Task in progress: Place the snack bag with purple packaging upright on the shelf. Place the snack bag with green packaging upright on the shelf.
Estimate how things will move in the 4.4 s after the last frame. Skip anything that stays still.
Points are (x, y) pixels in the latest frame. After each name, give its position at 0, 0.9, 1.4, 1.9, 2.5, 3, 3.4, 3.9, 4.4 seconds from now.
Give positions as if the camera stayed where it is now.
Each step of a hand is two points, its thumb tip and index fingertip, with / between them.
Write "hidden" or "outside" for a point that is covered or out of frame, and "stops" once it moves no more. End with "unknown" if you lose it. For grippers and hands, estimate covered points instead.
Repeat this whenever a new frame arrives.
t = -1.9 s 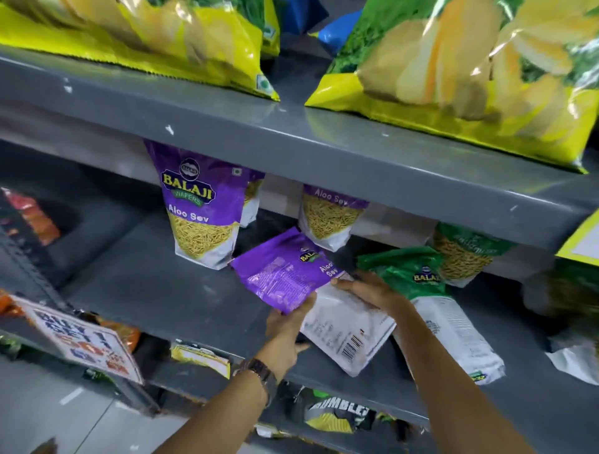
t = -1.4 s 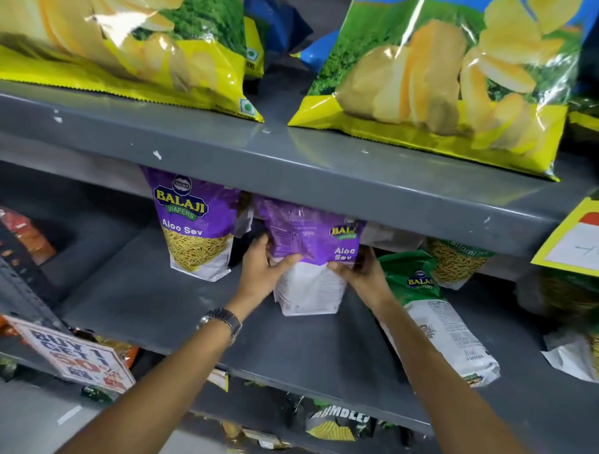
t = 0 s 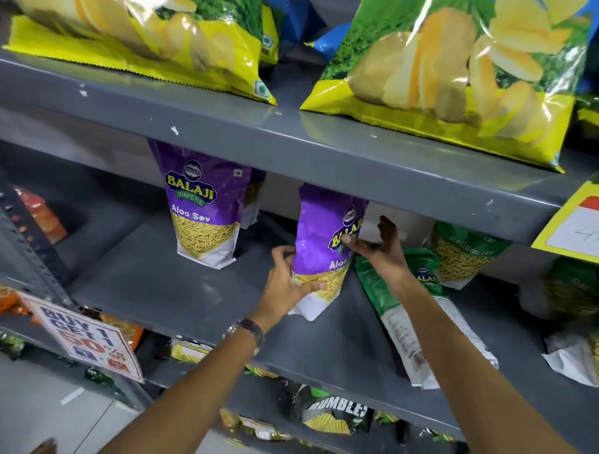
green Balaji Ratlami Sev bag: (416, 318) (416, 318) (416, 318) (428, 318) (446, 328) (502, 311) (503, 311) (545, 317) (531, 317)
left hand: (326, 288)/(295, 251) (311, 263)/(293, 235) (311, 261)/(291, 235) (335, 309)/(345, 313) (420, 342)/(401, 334) (445, 322)/(418, 280) (431, 324)/(402, 286) (531, 376)/(450, 295) (474, 339)/(440, 292)
right hand: (342, 240)/(374, 214) (329, 248)/(349, 234) (328, 248)/(350, 249) (412, 263)/(440, 263) (446, 330)/(446, 323) (488, 309)/(506, 285) (516, 298)/(521, 277) (508, 319)/(523, 305) (504, 303)/(541, 265)

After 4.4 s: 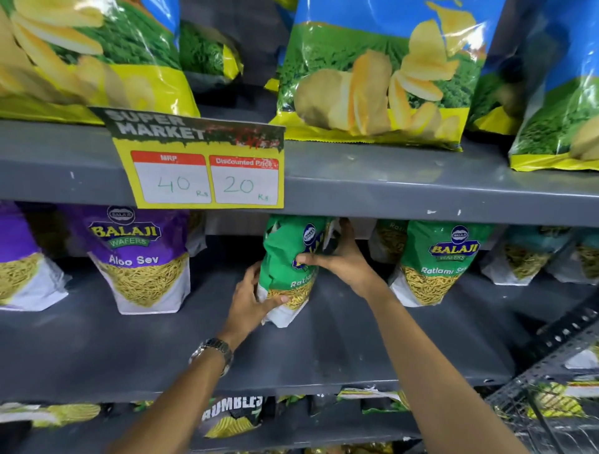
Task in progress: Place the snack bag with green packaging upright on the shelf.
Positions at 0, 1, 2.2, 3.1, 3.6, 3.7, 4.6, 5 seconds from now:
green Balaji Ratlami Sev bag: (292, 267) (321, 261) (332, 260) (332, 260) (332, 260) (332, 260) (324, 259) (334, 276)
green Balaji Ratlami Sev bag: (440, 261) (440, 261) (433, 271) (482, 303) (489, 308) stops
left hand: (291, 300)/(271, 266) (307, 286)/(294, 266) (418, 285)/(385, 252) (451, 323)/(429, 319) (455, 332)/(431, 328) (452, 337)/(428, 320) (307, 290)/(293, 276) (312, 315)/(297, 300)
right hand: (301, 261)/(326, 220) (341, 263)/(350, 239) (439, 274)/(453, 257) (481, 330)/(494, 312) (486, 334)/(500, 318) (485, 331)/(512, 312) (341, 291)/(353, 271) (352, 314)/(364, 293)

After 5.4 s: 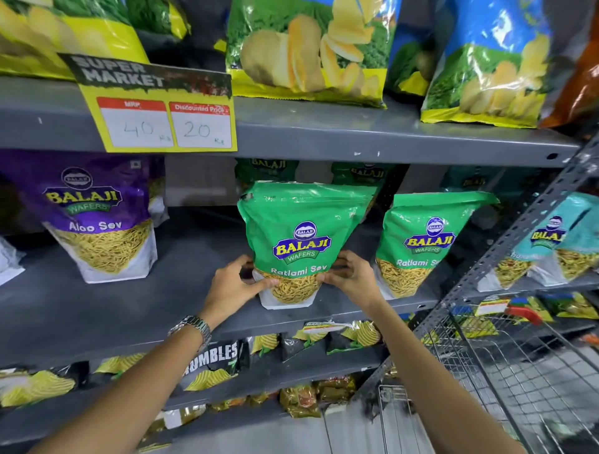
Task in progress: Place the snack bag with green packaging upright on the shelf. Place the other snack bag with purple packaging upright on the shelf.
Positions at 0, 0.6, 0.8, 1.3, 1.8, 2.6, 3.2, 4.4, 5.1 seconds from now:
purple Balaji Aloo Sev bag: (92, 215) (92, 215) (92, 215) (92, 215) (99, 211) (76, 243) (69, 248) (63, 247) (63, 247)
green Balaji Ratlami Sev bag: (301, 243) (303, 247) (304, 247) (310, 253) stops
purple Balaji Aloo Sev bag: (9, 260) (9, 260) (9, 260) (9, 260) (9, 260) (9, 260) (9, 260) outside outside
left hand: (278, 282)/(263, 268) (281, 286)/(265, 266) (275, 288)/(256, 263) (41, 237)/(24, 234) (71, 245)/(76, 233) (51, 300)/(54, 277) (38, 306)/(40, 284) outside outside
right hand: (316, 278)/(328, 259) (320, 281)/(330, 262) (322, 276)/(345, 259) (136, 258)/(166, 232) (116, 245)/(137, 224) (91, 297)/(129, 273) (100, 303)/(130, 276) outside outside

